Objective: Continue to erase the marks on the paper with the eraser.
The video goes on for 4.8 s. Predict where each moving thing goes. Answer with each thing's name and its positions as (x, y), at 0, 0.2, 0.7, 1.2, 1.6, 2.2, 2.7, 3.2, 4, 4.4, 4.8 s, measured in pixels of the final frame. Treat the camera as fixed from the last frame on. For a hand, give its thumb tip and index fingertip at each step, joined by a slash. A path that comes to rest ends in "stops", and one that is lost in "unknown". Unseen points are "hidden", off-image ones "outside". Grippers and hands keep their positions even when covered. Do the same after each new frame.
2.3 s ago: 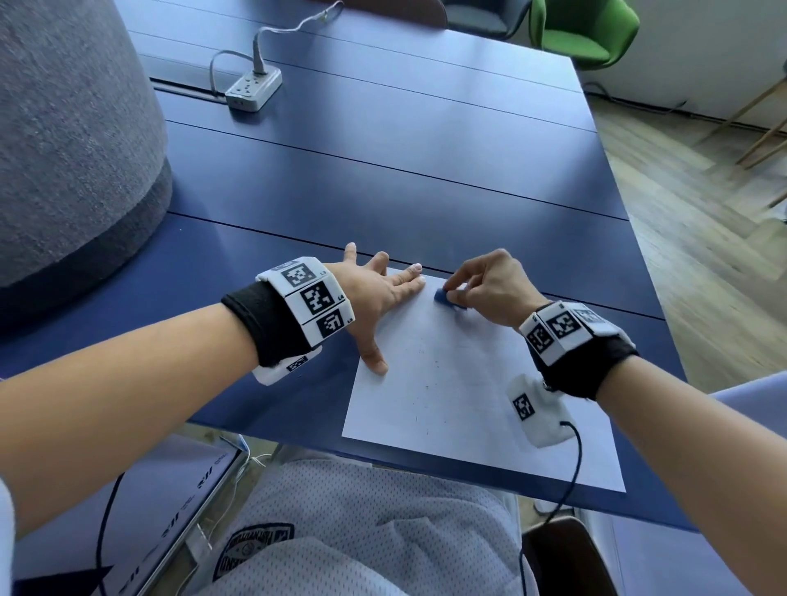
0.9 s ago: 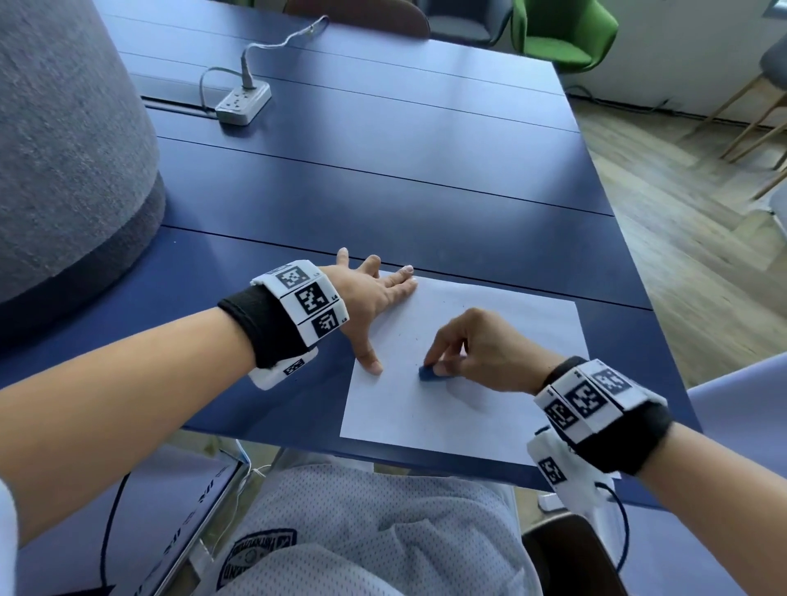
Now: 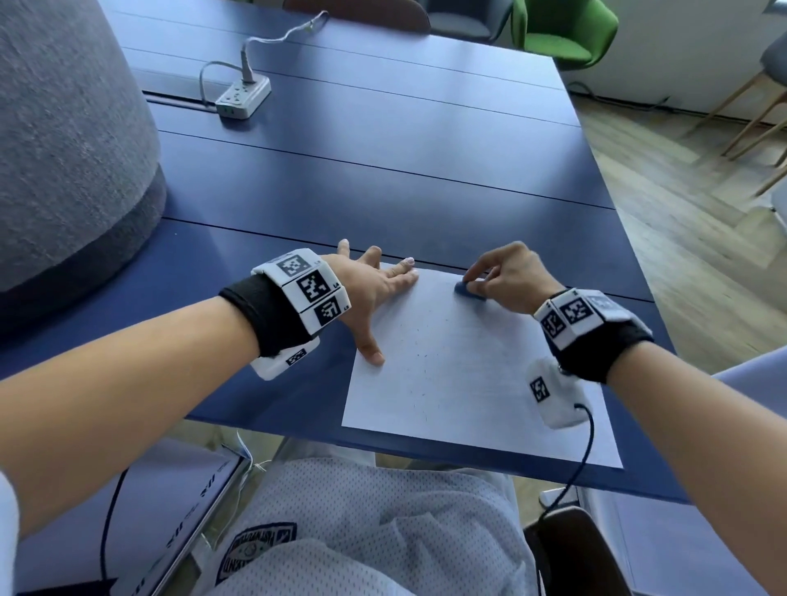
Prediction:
small blue eraser: (466, 290) (460, 304) (457, 295) (460, 301) (450, 319) (451, 328) (463, 297) (447, 339) (454, 344) (452, 394) (447, 391)
left hand: (381, 368)/(413, 269) (379, 367)/(417, 271) (381, 368)/(440, 281) stops
right hand: (465, 288)/(463, 283) (461, 300)/(458, 299) (457, 288)/(456, 286) (462, 298)/(458, 297) (453, 317)/(448, 315) (455, 327)/(456, 326) (461, 292)/(461, 291) (449, 335)/(449, 335) (460, 342)/(454, 341) (456, 388)/(448, 389) (454, 383)/(445, 382)

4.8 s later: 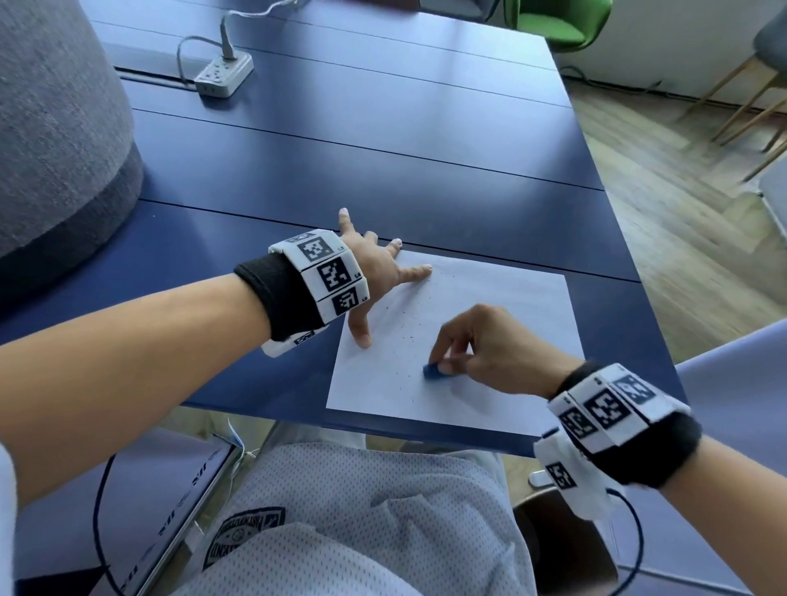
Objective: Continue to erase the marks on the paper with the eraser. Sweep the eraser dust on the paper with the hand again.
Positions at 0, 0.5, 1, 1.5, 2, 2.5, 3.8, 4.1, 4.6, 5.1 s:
small blue eraser: (434, 371) (429, 395) (501, 347) (519, 352) (519, 350) (520, 351) (514, 348) stops
left hand: (368, 348)/(430, 259) (366, 349)/(428, 261) (365, 349)/(411, 253) (474, 367)/(461, 297) (378, 342)/(336, 316) (453, 412)/(430, 345) (481, 326)/(469, 273) (410, 339)/(365, 276) (405, 322)/(367, 270) (406, 315)/(367, 267)
right hand: (441, 363)/(432, 363) (434, 388)/(426, 388) (508, 352)/(507, 349) (524, 356)/(521, 355) stops

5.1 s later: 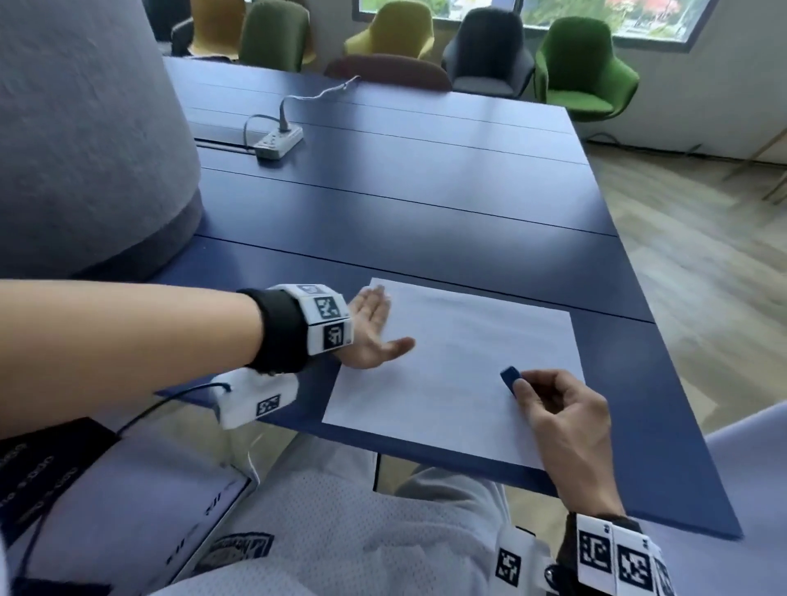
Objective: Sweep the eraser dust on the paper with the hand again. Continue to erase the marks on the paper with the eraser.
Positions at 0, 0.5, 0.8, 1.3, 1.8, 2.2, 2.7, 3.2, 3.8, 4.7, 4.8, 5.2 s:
small blue eraser: (510, 377) (512, 378) (513, 380) (513, 363) (483, 307) (476, 305) (468, 300) (470, 316) (477, 316) (483, 317) (464, 339) (459, 332)
left hand: (409, 339)/(379, 296) (400, 381)/(381, 322) (395, 359)/(377, 304) (432, 346)/(440, 300) (434, 348)/(460, 296) (433, 349)/(461, 295) (433, 349)/(464, 289) stops
right hand: (519, 382)/(519, 380) (517, 378)/(519, 378) (517, 378)/(520, 379) (518, 365)/(517, 368) (488, 304)/(488, 304) (481, 307)/(480, 307) (465, 295)/(467, 299) (470, 308)/(472, 313) (473, 309)/(476, 312) (481, 314)/(481, 316) (467, 337)/(464, 337) (463, 329)/(456, 326)

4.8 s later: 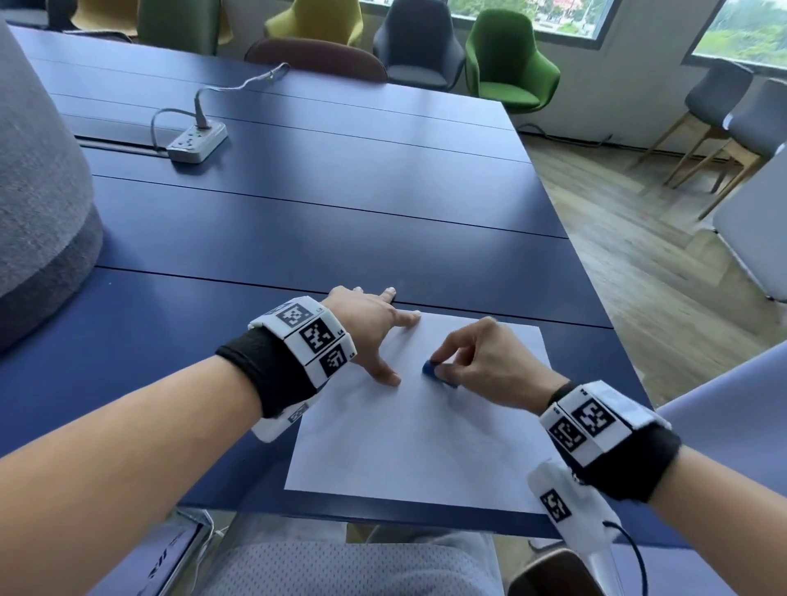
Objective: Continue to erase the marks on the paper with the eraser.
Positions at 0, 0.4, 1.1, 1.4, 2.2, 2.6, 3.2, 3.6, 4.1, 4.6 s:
small blue eraser: (434, 371) (428, 363) (432, 365) (432, 373) (440, 450) (421, 426) (410, 440) (460, 370) (456, 336) (445, 339)
right hand: (438, 369)/(434, 368) (432, 359)/(425, 357) (436, 366)/(428, 362) (437, 373)/(427, 370) (443, 444)/(425, 439) (428, 423)/(411, 418) (419, 436)/(401, 432) (462, 364)/(454, 363) (454, 333)/(454, 329) (445, 337)/(440, 335)

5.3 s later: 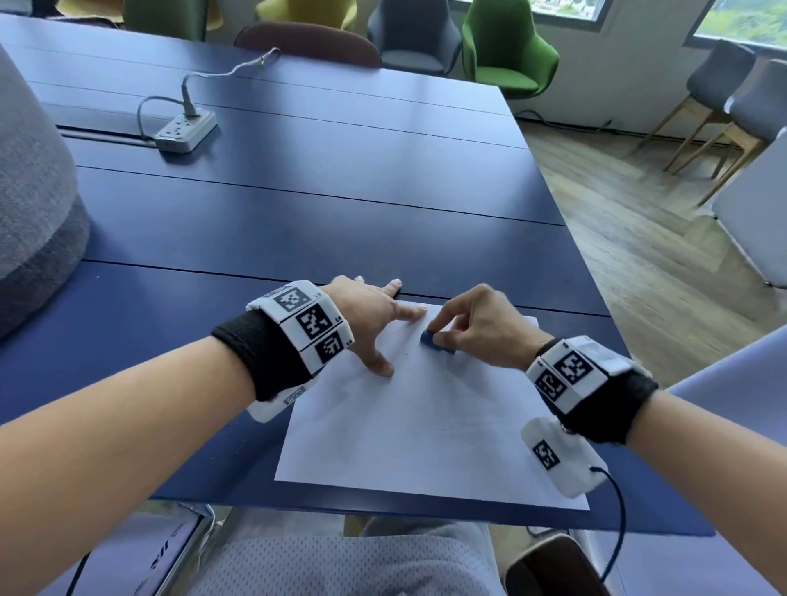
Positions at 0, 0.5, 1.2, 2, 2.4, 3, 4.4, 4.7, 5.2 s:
small blue eraser: (432, 340) (458, 327) (442, 330) (435, 366) (440, 351) (429, 372) (435, 396) (436, 402) (451, 391)
right hand: (434, 338)/(431, 337) (459, 323)/(454, 322) (443, 328)/(438, 327) (439, 362)/(429, 359) (443, 348)/(435, 345) (435, 368)/(424, 365) (442, 394)/(429, 391) (441, 401)/(430, 400) (455, 389)/(449, 388)

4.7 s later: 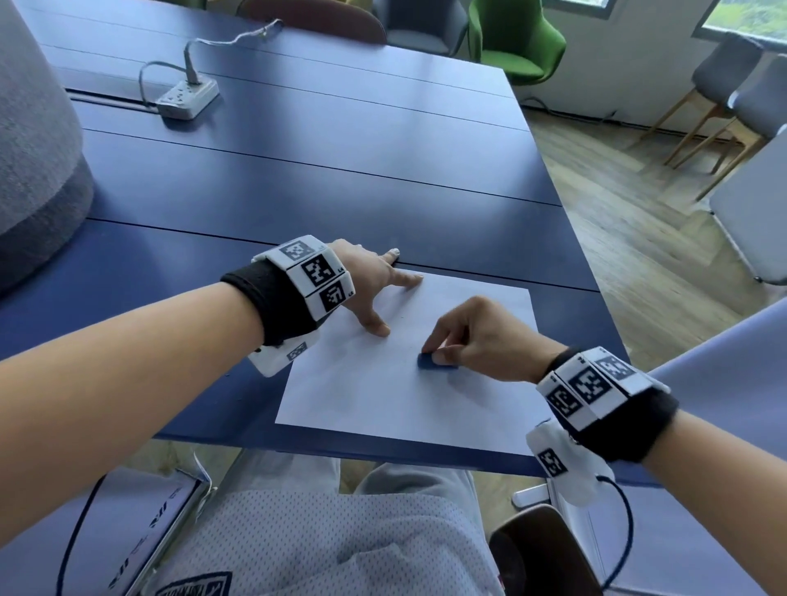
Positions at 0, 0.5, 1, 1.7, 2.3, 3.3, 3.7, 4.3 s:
small blue eraser: (429, 361) (444, 352) (466, 310) (449, 288) (445, 306) (449, 300) (437, 335) (439, 364)
left hand: (389, 337)/(423, 273) (389, 337)/(422, 273) (392, 335)/(422, 272) (410, 347)/(435, 272) stops
right hand: (435, 360)/(424, 359) (448, 350)/(442, 349) (467, 306)/(463, 305) (449, 285)/(446, 284) (451, 302)/(444, 301) (451, 297)/(446, 297) (443, 333)/(434, 332) (442, 358)/(433, 359)

